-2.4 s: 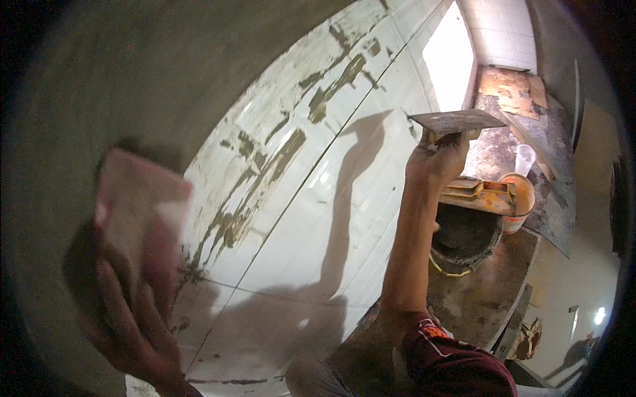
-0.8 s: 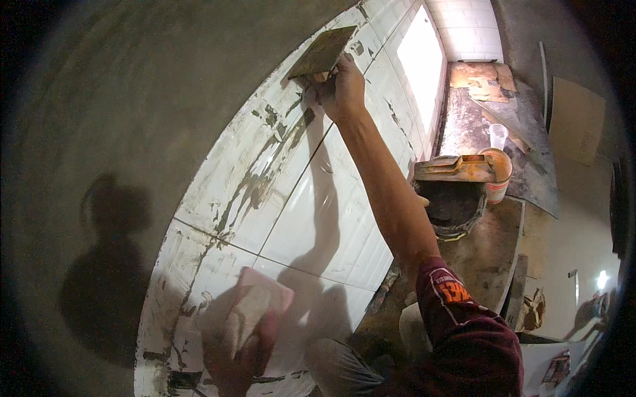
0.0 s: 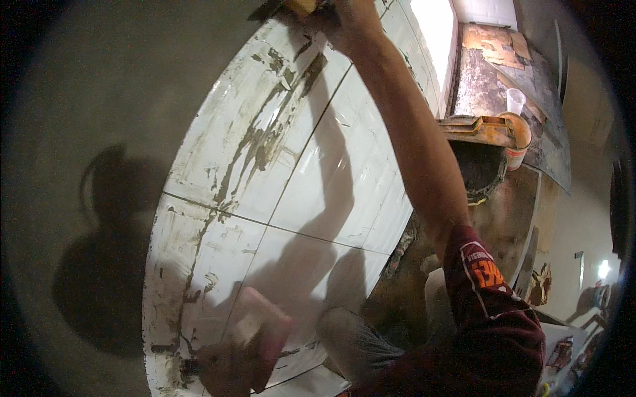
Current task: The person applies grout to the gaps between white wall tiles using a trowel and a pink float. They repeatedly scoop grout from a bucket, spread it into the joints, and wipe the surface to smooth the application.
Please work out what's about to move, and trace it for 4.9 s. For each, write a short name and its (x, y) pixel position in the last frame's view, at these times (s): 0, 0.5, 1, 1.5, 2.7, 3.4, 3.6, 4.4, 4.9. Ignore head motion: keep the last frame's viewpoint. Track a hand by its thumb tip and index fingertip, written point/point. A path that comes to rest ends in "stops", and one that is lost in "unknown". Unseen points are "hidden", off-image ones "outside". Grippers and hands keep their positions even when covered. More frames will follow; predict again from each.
pink plastic float: (254, 335) (107, 197) outside (210, 36) (228, 50) (323, 227) (327, 284) (323, 318) (314, 326)
steel trowel with wooden handle: (288, 7) (359, 136) (385, 133) (402, 131) (391, 130) (402, 120) (362, 17) outside (287, 27)
left hand: (238, 358)/(217, 342) (109, 262)/(77, 233) outside (183, 75)/(189, 41) (227, 83)/(227, 35) (304, 243)/(272, 206) (306, 298)/(286, 271) (310, 328)/(296, 307) (301, 338)/(284, 319)
right hand: outside (369, 137)/(364, 130) (403, 134)/(393, 126) (416, 135)/(406, 123) (410, 136)/(391, 120) (403, 121)/(389, 105) (385, 17)/(368, 6) outside (273, 20)/(299, 1)

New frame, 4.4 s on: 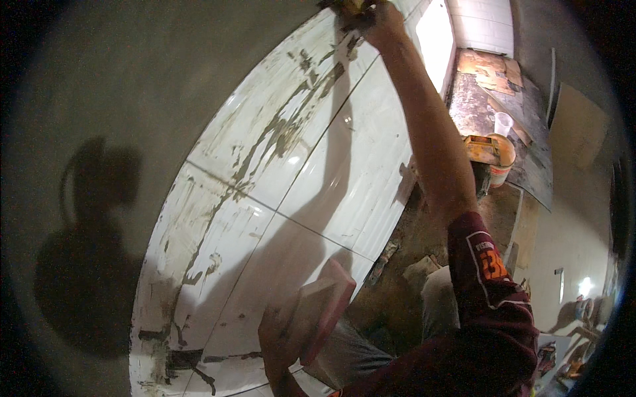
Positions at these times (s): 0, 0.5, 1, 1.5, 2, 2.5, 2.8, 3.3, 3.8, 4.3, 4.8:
pink plastic float: (323, 310) (313, 318) (282, 342) (201, 378) (126, 307) (190, 70) (141, 239) (325, 300) (306, 325) (312, 313) (229, 327)
steel trowel with wooden handle: (348, 6) (329, 28) (237, 102) (168, 246) (333, 209) (361, 187) (383, 172) (542, 164) (445, 173) (455, 168) (431, 139)
left hand: (310, 319)/(296, 297) (299, 330)/(282, 310) (256, 351)/(239, 339) (211, 376)/(184, 367) (136, 346)/(95, 346) (178, 114)/(181, 65) (155, 278)/(135, 254) (307, 316)/(286, 302) (294, 341)/(274, 325) (295, 335)/(272, 321) (212, 364)/(179, 359)
right hand: (341, 4)/outside (320, 19)/(343, 8) (246, 87)/(257, 71) (167, 245)/(188, 216) (346, 217)/(338, 196) (345, 211)/(363, 182) (395, 178)/(389, 164) (517, 183)/(502, 174) (447, 164)/(455, 167) (455, 157)/(459, 162) (446, 130)/(440, 116)

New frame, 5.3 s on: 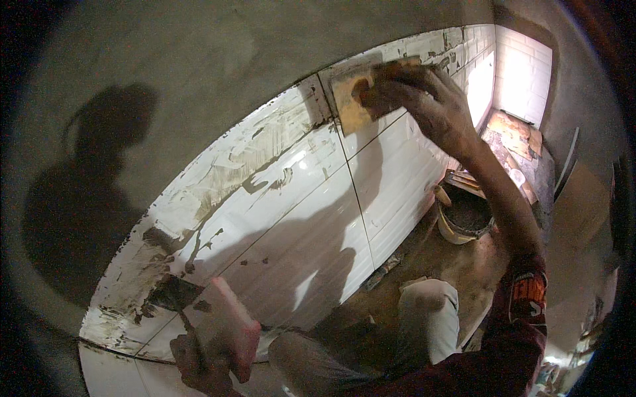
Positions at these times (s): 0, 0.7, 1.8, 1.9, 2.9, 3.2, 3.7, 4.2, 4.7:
pink plastic float: (227, 326) (254, 316) (262, 322) (262, 322) (276, 321) (282, 311) (270, 310) (249, 319) (217, 332)
steel trowel with wooden handle: (373, 94) (363, 62) (390, 55) (383, 59) (392, 52) (362, 50) (374, 94) (367, 62) (272, 112)
left hand: (214, 345)/(190, 328) (246, 339)/(218, 319) (256, 337)/(239, 327) (255, 338)/(239, 327) (262, 334)/(245, 317) (273, 329)/(263, 314) (252, 328)/(223, 304) (233, 338)/(203, 319) (194, 342)/(180, 331)
right hand: (404, 97)/(390, 83) (411, 59)/(384, 45) (414, 60)/(403, 43) (413, 62)/(402, 46) (419, 59)/(411, 42) (393, 37)/(383, 37) (398, 95)/(383, 87) (393, 62)/(375, 62) (295, 100)/(277, 110)

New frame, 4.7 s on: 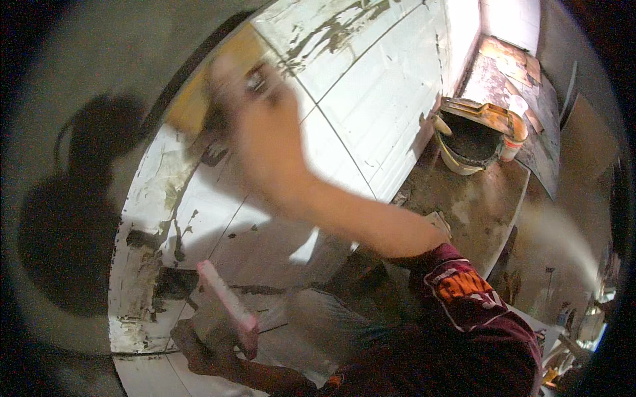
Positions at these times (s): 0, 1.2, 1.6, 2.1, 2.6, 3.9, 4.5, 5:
pink plastic float: (224, 310) (267, 295) (261, 298) (121, 176) outside (335, 241) (349, 251) (367, 249)
steel trowel with wooden handle: (209, 79) outside (351, 30) (411, 90) (388, 112) (457, 126) (417, 73) (451, 126)
left hand: (203, 325)/(192, 317) (258, 310)/(231, 300) (255, 321)/(225, 309) (124, 225)/(96, 199) outside (323, 263)/(305, 237) (340, 264)/(322, 242) (357, 258)/(347, 239)
right hand: (224, 60)/(218, 74) outside outside (429, 99)/(413, 83) (400, 119)/(389, 103) (463, 129)/(453, 120) (433, 76)/(428, 71) (457, 128)/(452, 122)

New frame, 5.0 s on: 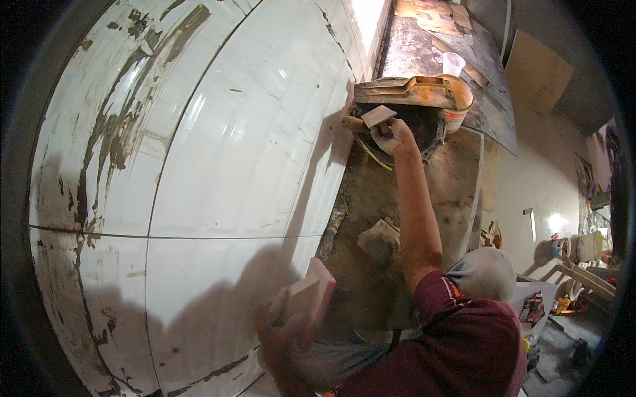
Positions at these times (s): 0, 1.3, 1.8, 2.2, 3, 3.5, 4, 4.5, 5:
pink plastic float: (308, 303) (294, 310) (296, 316) (300, 312) (303, 310) (307, 309) (292, 324) (277, 361) hidden
steel trowel with wooden handle: (379, 117) outside (122, 94) (106, 97) (117, 48) (151, 14) (88, 114) (43, 137) (71, 282)
left hand: (300, 316)/(285, 298) (287, 320)/(269, 299) (290, 325)/(277, 303) (297, 325)/(279, 301) (298, 319)/(282, 299) (302, 318)/(287, 298) (291, 335)/(272, 312) (268, 378)/(247, 363) unknown

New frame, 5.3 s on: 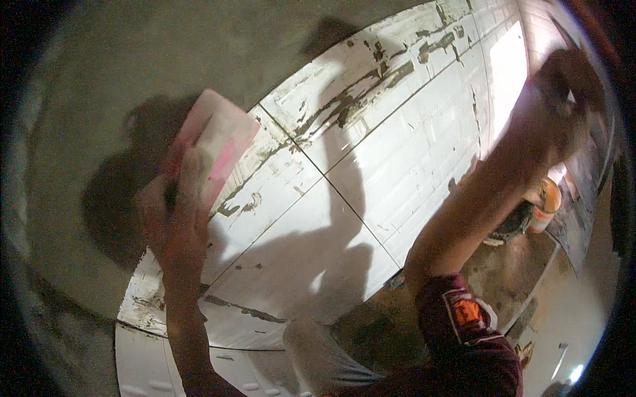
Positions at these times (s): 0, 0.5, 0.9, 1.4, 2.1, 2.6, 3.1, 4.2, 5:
pink plastic float: (211, 149) (317, 35) (132, 267) (137, 312) (120, 266) (110, 206) (264, 59) (350, 22) (283, 55)
steel trowel with wooden handle: (576, 84) (563, 142) (341, 110) (317, 69) (311, 59) (262, 87) (371, 168) (418, 169) (430, 153)
left hand: (201, 187)/(190, 155) (314, 55)/(320, 19) (138, 300)/(115, 286) (141, 337)/(119, 329) (125, 297)/(96, 288) (103, 240)/(88, 221) (236, 101)/(252, 62) (340, 31)/(350, 2) (259, 88)/(275, 57)
right hand: (553, 93)/(542, 84) (554, 154)/(554, 148) (360, 113)/(354, 94) (335, 66)/(337, 61) (339, 51)/(351, 51) (258, 103)/(280, 94) (390, 176)/(390, 171) (433, 177)/(430, 169) (444, 161)/(442, 147)

